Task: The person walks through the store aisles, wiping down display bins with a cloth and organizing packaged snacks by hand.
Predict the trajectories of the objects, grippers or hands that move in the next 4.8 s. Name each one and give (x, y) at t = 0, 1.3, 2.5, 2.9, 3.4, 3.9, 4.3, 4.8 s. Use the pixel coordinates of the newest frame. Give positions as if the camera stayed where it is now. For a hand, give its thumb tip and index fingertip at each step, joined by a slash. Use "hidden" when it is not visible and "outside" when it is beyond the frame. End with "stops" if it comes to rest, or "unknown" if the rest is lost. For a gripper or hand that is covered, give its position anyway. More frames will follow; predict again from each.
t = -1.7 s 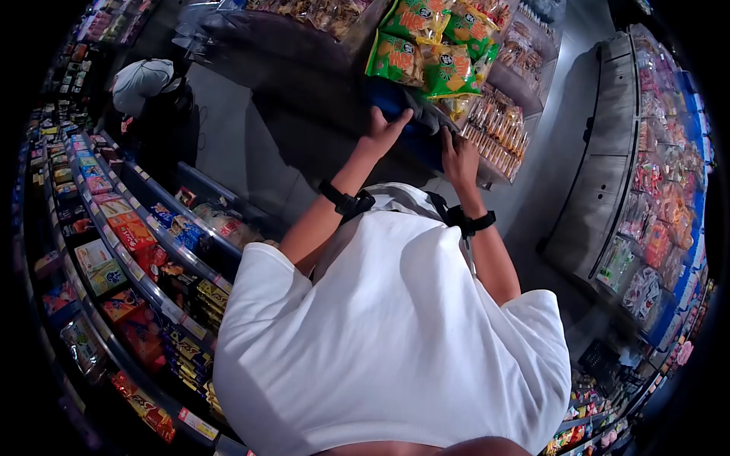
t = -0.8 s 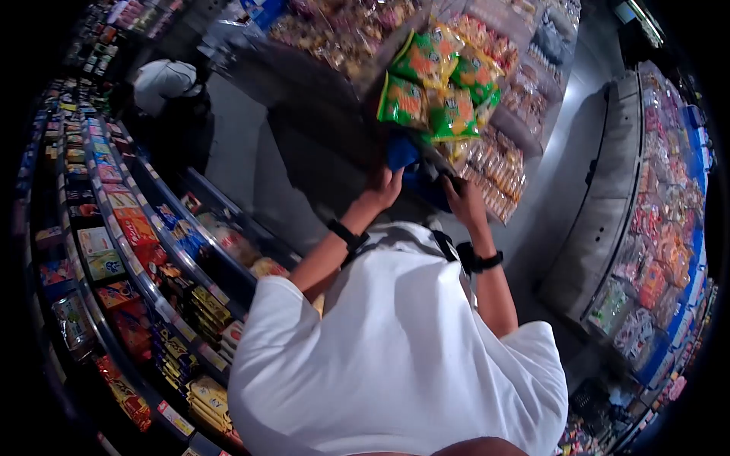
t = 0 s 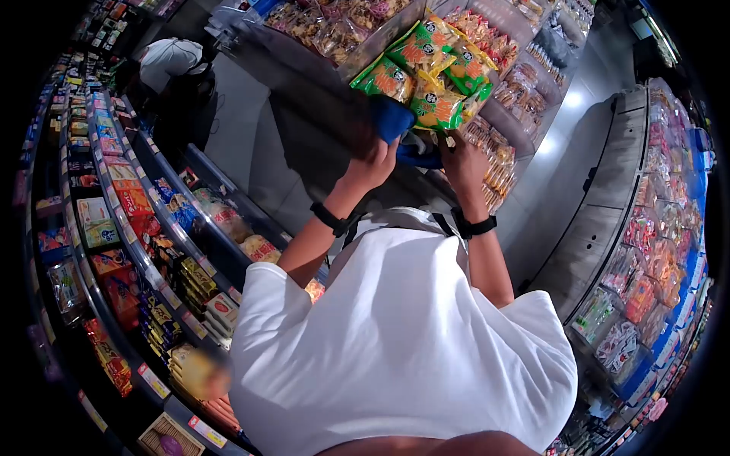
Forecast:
blue cleaning cloth: (397, 125) (419, 156) (446, 191) (460, 195) (452, 186) (481, 210) (453, 183) (463, 194)
thin black pen: hidden (458, 178) (493, 192) (480, 183) (470, 168) (470, 171) (470, 174) hidden
left hand: (388, 145)/(392, 131) (423, 165)/(405, 149) (434, 198)/(433, 178) (447, 205)/(452, 184) (441, 188)/(441, 168) (469, 217)/(473, 195) (447, 183)/(445, 171) (455, 205)/(455, 179)
right hand: (441, 138)/(448, 135) (462, 197)/(463, 183) (475, 212)/(480, 199) (476, 207)/(478, 201) (462, 193)/(463, 188) (489, 219)/(487, 208) (465, 206)/(468, 192) (474, 205)/(474, 198)

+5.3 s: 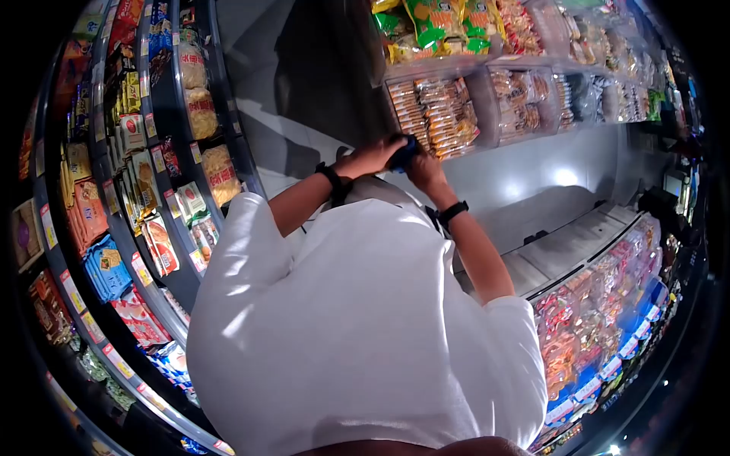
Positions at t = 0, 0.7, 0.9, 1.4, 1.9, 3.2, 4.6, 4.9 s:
blue cleaning cloth: (403, 153) (396, 117) (400, 152) (396, 129) (402, 98) (491, 90) (491, 138) (490, 119)
thin black pen: hidden hidden hidden hidden hidden hidden (518, 140) (520, 113)
left hand: (392, 161)/(406, 139) (383, 111)/(394, 99) (391, 149)/(405, 139) (391, 150)/(390, 130) (410, 109)/(400, 88) (395, 116)/(389, 113) (526, 425)/outside unknown
right hand: (410, 159)/(408, 151) (399, 131)/(405, 128) (409, 161)/(413, 156) (393, 138)/(401, 114) (396, 91)/(394, 82) (498, 92)/(519, 88) (493, 147)/(506, 138) (495, 121)/(508, 112)

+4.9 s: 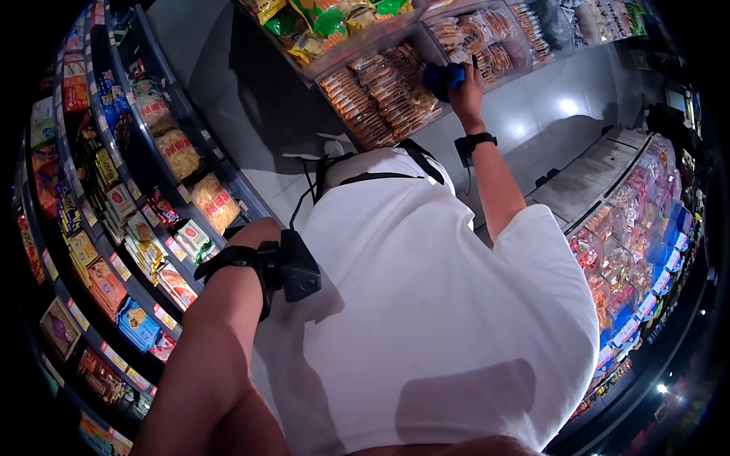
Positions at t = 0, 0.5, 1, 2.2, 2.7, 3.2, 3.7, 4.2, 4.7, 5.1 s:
blue cleaning cloth: (443, 79) (448, 87) (455, 106) (313, 100) (348, 135) (339, 153) (208, 87) hidden outside outside
thin black pen: (474, 62) (483, 75) hidden hidden hidden hidden hidden hidden hidden hidden
right hand: (449, 78)/(460, 65) (457, 87)/(470, 75) (458, 109)/(474, 103) (310, 111)/(319, 87) (347, 154)/(362, 121) (341, 164)/(363, 148) (210, 116)/(220, 72) (170, 11)/outside outside outside

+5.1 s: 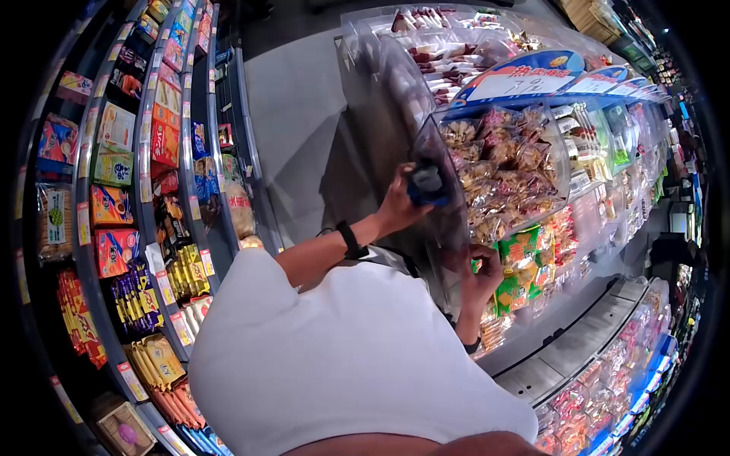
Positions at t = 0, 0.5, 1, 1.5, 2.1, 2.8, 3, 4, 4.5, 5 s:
blue cleaning cloth: (427, 186) (409, 191) (407, 87) (393, 43) (385, 51) (357, 28) (354, 21) (354, 17) (348, 28) (357, 20)
left hand: (433, 208)/(423, 172) (407, 198)/(409, 175) (402, 92)/(397, 64) (393, 54)/(395, 25) (380, 63)/(386, 36) (355, 31)/(359, 16) (351, 25)/(356, 10) (353, 20)/(358, 9) (349, 19)/(354, 24) (351, 21)/(358, 16)
right hand: (465, 250)/(473, 254) (468, 248)/(473, 247) (411, 125)/(415, 103) (391, 71)/(413, 48) (395, 59)/(410, 52) (345, 24)/(351, 16) (346, 24)/(354, 14) (370, 32)/(371, 23) (371, 30)/(371, 24) (368, 21)/(373, 18)

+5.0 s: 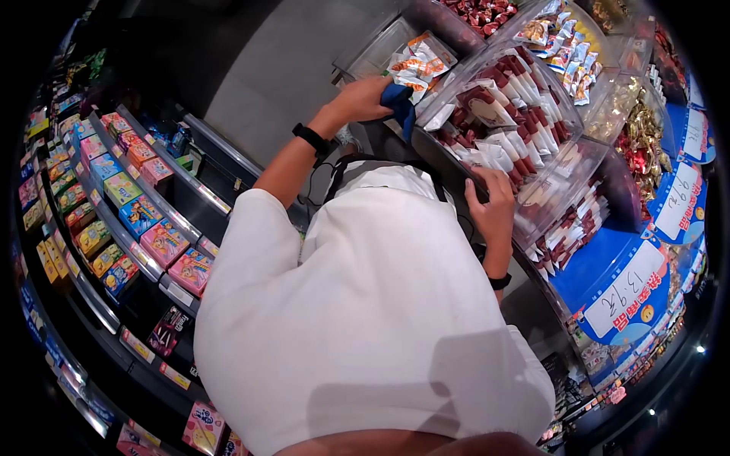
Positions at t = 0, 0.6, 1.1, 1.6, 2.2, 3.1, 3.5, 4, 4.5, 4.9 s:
blue cleaning cloth: (399, 103) (341, 78) (316, 61) (346, 53) (349, 54) (367, 35) (355, 54) (386, 22) (365, 26) (395, 4)
left hand: (391, 110)/(391, 89) (333, 84)/(333, 64) (318, 52)/(320, 51) (336, 59)/(336, 42) (336, 60)/(334, 45) (358, 46)/(365, 23) (347, 57)/(356, 40) (376, 26)/(384, 10) (353, 32)/(373, 19) (385, 8)/outside
right hand: (473, 182)/(476, 171) (370, 104)/(374, 77) (362, 92)/(370, 87) (363, 93)/(370, 89) (364, 93)/(371, 89) (363, 90)/(368, 87) (366, 92)/(371, 86) (369, 92)/(373, 86) (369, 96)/(379, 85) (369, 96)/(381, 89)

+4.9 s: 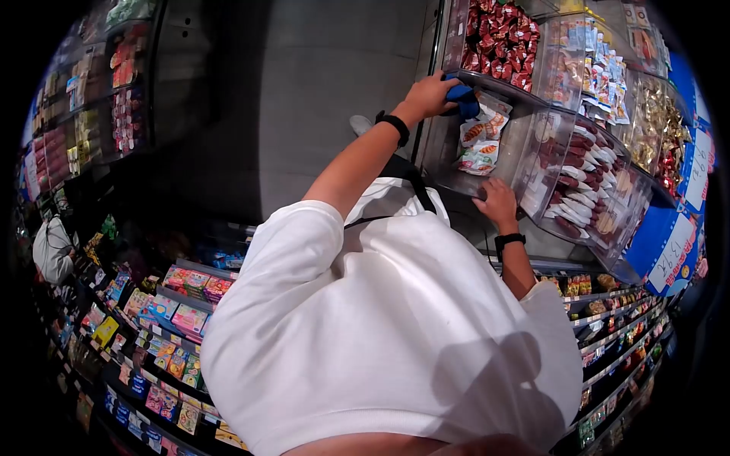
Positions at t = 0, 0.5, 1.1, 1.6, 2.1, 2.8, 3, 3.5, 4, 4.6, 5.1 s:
blue cleaning cloth: (461, 97) (450, 136) (454, 124) (328, 92) (172, 86) (102, 93) (100, 95) (90, 104) (106, 94) (95, 104) (111, 93)
left hand: (454, 106)/(459, 85) (441, 143)/(451, 123) (446, 128)/(449, 115) (323, 94)/(330, 79) (168, 91)/(168, 95) (107, 90)/(97, 102) (107, 91)/(101, 101) (93, 101)/(93, 110) (109, 93)/(108, 99) (92, 103)/(98, 108) (113, 93)/(117, 96)
right hand: (477, 199)/(484, 189) (475, 200)/(485, 187) (474, 199)/(484, 186) (462, 169)/(466, 160) (337, 59)/(351, 60) (110, 90)/(104, 90) (106, 92)/(99, 93) (95, 107)/(93, 104) (110, 90)/(106, 91) (96, 101)/(95, 97) (111, 85)/(114, 82)

